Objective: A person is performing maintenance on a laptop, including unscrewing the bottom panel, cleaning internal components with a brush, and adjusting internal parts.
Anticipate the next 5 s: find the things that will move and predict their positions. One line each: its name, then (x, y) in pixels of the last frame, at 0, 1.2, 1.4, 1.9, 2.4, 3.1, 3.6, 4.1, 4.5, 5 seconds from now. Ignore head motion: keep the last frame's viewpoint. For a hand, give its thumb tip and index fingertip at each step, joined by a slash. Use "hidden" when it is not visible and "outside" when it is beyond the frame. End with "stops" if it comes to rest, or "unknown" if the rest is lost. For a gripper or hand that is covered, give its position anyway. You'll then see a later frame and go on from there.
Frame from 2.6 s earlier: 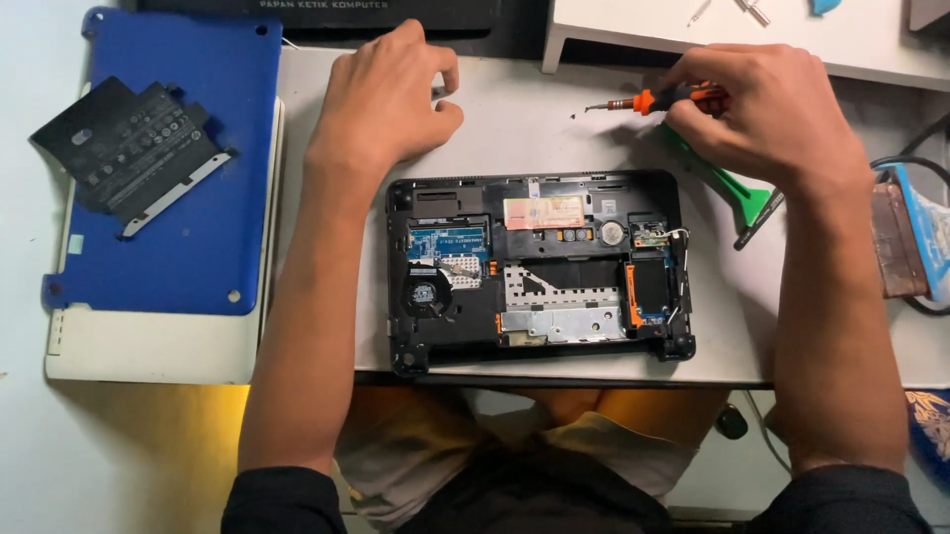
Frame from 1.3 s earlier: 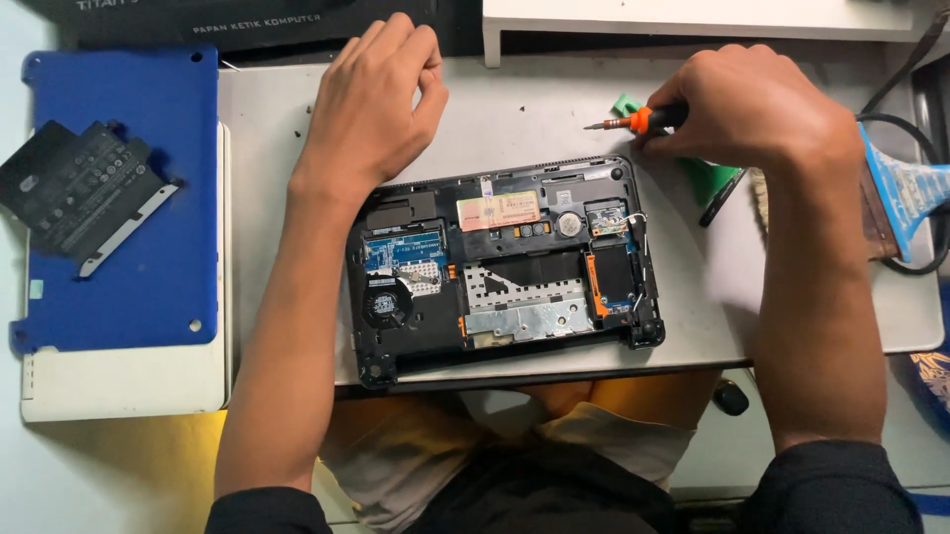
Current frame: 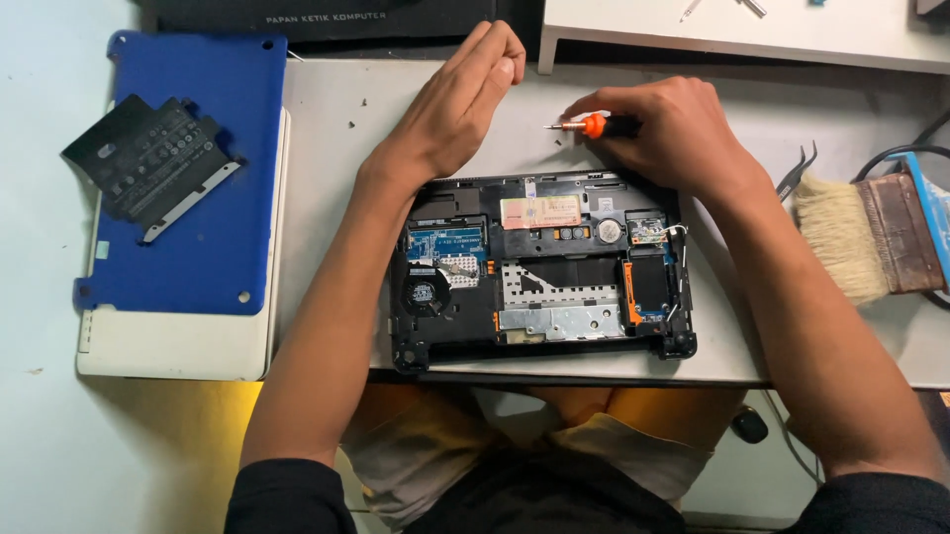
orange and black screwdriver: (609, 126) (637, 83) (641, 82) (637, 72) (630, 81) (637, 97) (644, 100) (678, 81) (698, 100) (740, 175)
tiny dark screw: hidden (579, 101) (577, 103) (578, 97) (562, 76) (559, 71) (565, 91) (592, 143) (627, 156) (650, 233)
left hand: (502, 62)/(512, 78) (567, 115)/(567, 114) (571, 114)/(567, 115) (577, 109)/(575, 100) (560, 86)/(560, 82) (551, 84)/(553, 78) (562, 101)/(559, 96) (588, 156)/(583, 146) (596, 168)/(608, 131) (638, 219)/(641, 158)
right hand: (593, 140)/(571, 112) (596, 104)/(591, 104) (595, 106)/(592, 105) (594, 92)/(588, 96) (622, 117)/(618, 60) (621, 117)/(611, 82) (642, 125)/(628, 66) (669, 110)/(690, 62) (730, 85)/(731, 72) (699, 208)/(746, 121)

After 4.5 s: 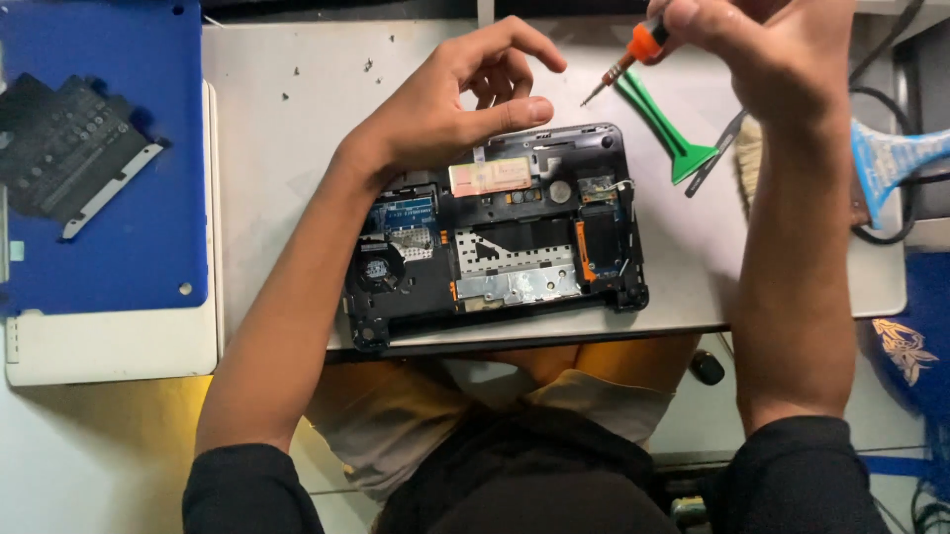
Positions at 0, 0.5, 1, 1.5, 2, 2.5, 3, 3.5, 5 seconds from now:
orange and black screwdriver: (650, 37) (696, 114) (655, 135) (652, 143) (687, 134) (674, 125) (694, 132) (672, 143) (670, 147)
tiny dark screw: (582, 104) (610, 184) hidden hidden hidden hidden hidden hidden hidden
left hand: (549, 117)/(559, 76) (598, 172)/(597, 107) (592, 180)/(587, 111) (606, 127)/(599, 118) (648, 178)/(656, 150) (641, 179)/(641, 179) (662, 205)/(658, 186) (615, 171)/(643, 184) (603, 161)/(607, 176)
right hand: (682, 17)/(683, 3) (657, 153)/(700, 54) (624, 164)/(653, 77) (629, 133)/(726, 139) (650, 143)/(689, 65) (640, 142)/(694, 98) (626, 124)/(737, 149) (648, 146)/(709, 104) (658, 163)/(704, 109)

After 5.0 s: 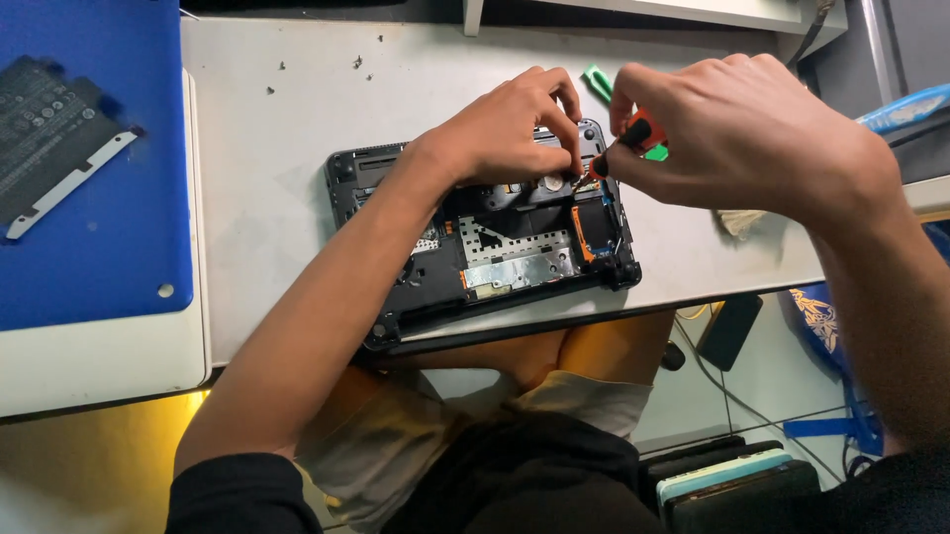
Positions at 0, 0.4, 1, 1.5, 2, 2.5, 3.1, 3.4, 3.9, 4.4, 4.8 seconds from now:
orange and black screwdriver: (626, 144) (629, 151) (626, 145) (627, 150) (624, 149) (620, 159) (610, 161) (604, 166) (600, 165) (609, 46) (557, 28)
left hand: (567, 162)/(570, 176) (563, 162)/(569, 177) (562, 160)/(567, 175) (559, 157)/(569, 177) (560, 161)/(565, 177) (559, 165)/(565, 178) (557, 166)/(561, 182) (556, 165)/(564, 178) (555, 164)/(562, 181) (363, 8)/(365, 29) (404, 38)/(406, 43)
right hand: (618, 158)/(651, 110) (607, 137)/(665, 134) (608, 123)/(666, 135) (607, 129)/(679, 146) (613, 171)/(645, 125) (636, 171)/(616, 153) (623, 177)/(623, 160) (620, 178)/(616, 166) (609, 174)/(603, 164) (605, 60)/(603, 34) (561, 37)/(556, 10)

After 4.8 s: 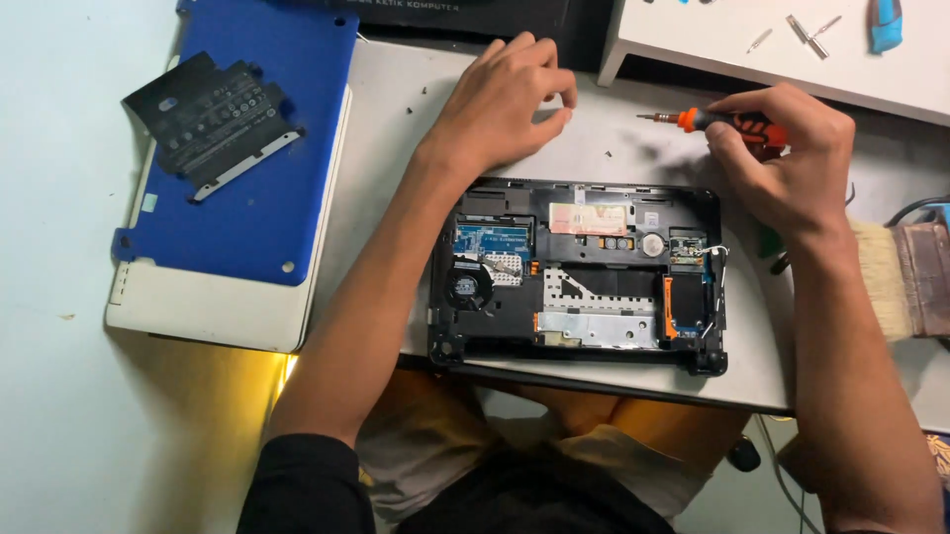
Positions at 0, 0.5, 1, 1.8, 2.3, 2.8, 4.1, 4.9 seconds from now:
orange and black screwdriver: (715, 123) (713, 127) (694, 143) (685, 149) (686, 147) (787, 136) (828, 238) (799, 237)
tiny dark screw: hidden hidden hidden (611, 146) (608, 147) (692, 155) (723, 254) (698, 254)
left hand: (559, 104)/(560, 108) (507, 68)/(500, 78) (593, 122)/(593, 115) (601, 148)/(599, 145) (603, 154)/(603, 149) (668, 212)/(659, 201) (679, 251)/(705, 226) (661, 276)/(658, 250)
right hand: (717, 132)/(719, 106) (713, 132)/(715, 113) (694, 152)/(696, 127) (677, 159)/(676, 134) (674, 159)/(687, 132) (827, 133)/(840, 155) (806, 249)/(845, 216) (784, 234)/(813, 213)

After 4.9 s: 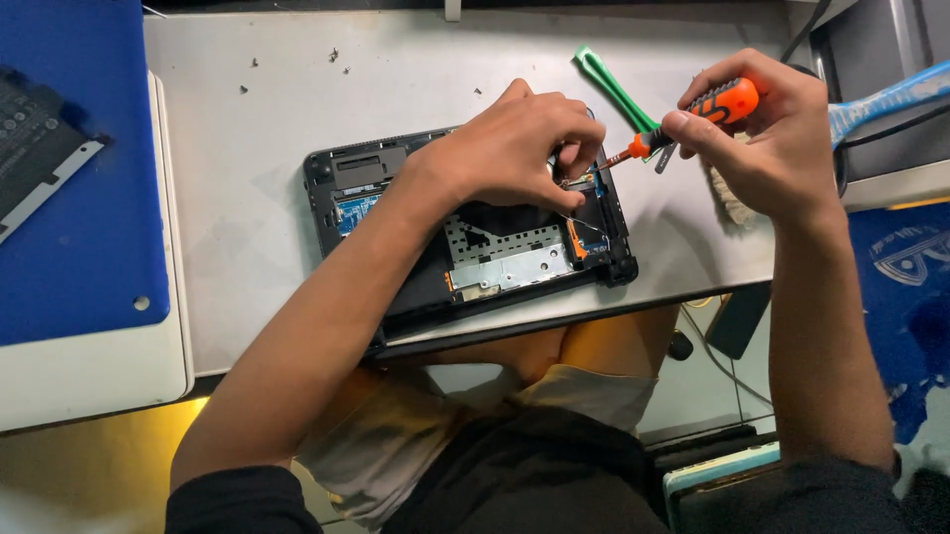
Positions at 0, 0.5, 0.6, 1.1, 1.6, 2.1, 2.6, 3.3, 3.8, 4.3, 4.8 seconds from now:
orange and black screwdriver: (683, 126) (688, 127) (687, 128) (689, 128) (693, 132) (701, 131) (708, 130) (715, 129) (722, 124) (725, 141) (734, 151)
tiny dark screw: (597, 171) (595, 174) (594, 175) (600, 175) (602, 170) (605, 165) (608, 159) (613, 156) (617, 149) (626, 138) (632, 144)
left hand: (568, 203)/(557, 178) (576, 206)/(577, 175) (575, 205)/(578, 174) (576, 206)/(580, 176) (583, 179)/(579, 171) (597, 182)/(582, 165) (600, 170)/(589, 163) (601, 168)/(596, 157) (613, 153)/(604, 150) (621, 152)/(615, 140) (629, 158)/(623, 147)
right hand: (669, 127)/(690, 98) (681, 125)/(696, 106) (680, 127)/(695, 106) (677, 136)/(698, 108) (675, 142)/(704, 102) (681, 139)/(711, 102) (692, 139)/(724, 94) (698, 139)/(735, 92) (706, 131)/(745, 87) (727, 176)/(739, 131) (750, 184)/(742, 142)

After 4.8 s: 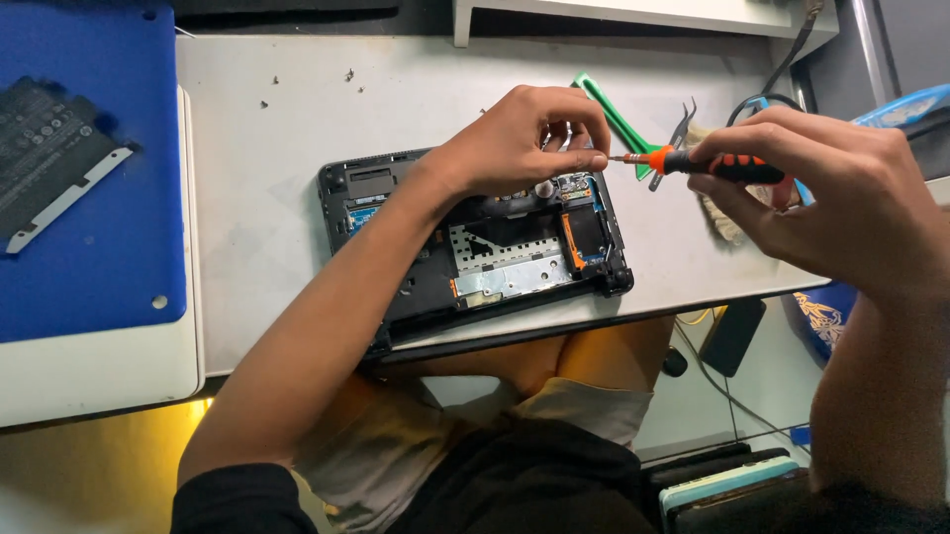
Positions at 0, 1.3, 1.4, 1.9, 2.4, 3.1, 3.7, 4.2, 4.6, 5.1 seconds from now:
orange and black screwdriver: (701, 163) (656, 155) (657, 155) (641, 149) (631, 140) (630, 124) (642, 137) stops
tiny dark screw: (609, 157) (580, 188) (582, 189) hidden hidden hidden hidden hidden hidden hidden
left hand: (606, 170)/(600, 160) (564, 203)/(563, 184) (564, 202)/(567, 187) (570, 206)/(571, 173) (583, 205)/(575, 172) (613, 190)/(597, 159) (628, 191)/(618, 152) (621, 186)/(611, 169) (625, 186)/(607, 171) (634, 195)/(611, 174)
right hand: (716, 193)/(707, 154) (644, 160)/(657, 135) (645, 161)/(658, 140) (619, 168)/(636, 126) (635, 166)/(641, 101) (594, 143)/(638, 73) (599, 122)/(718, 166) (621, 118)/(701, 139) (623, 135)/(652, 91) (601, 123)/(714, 150)

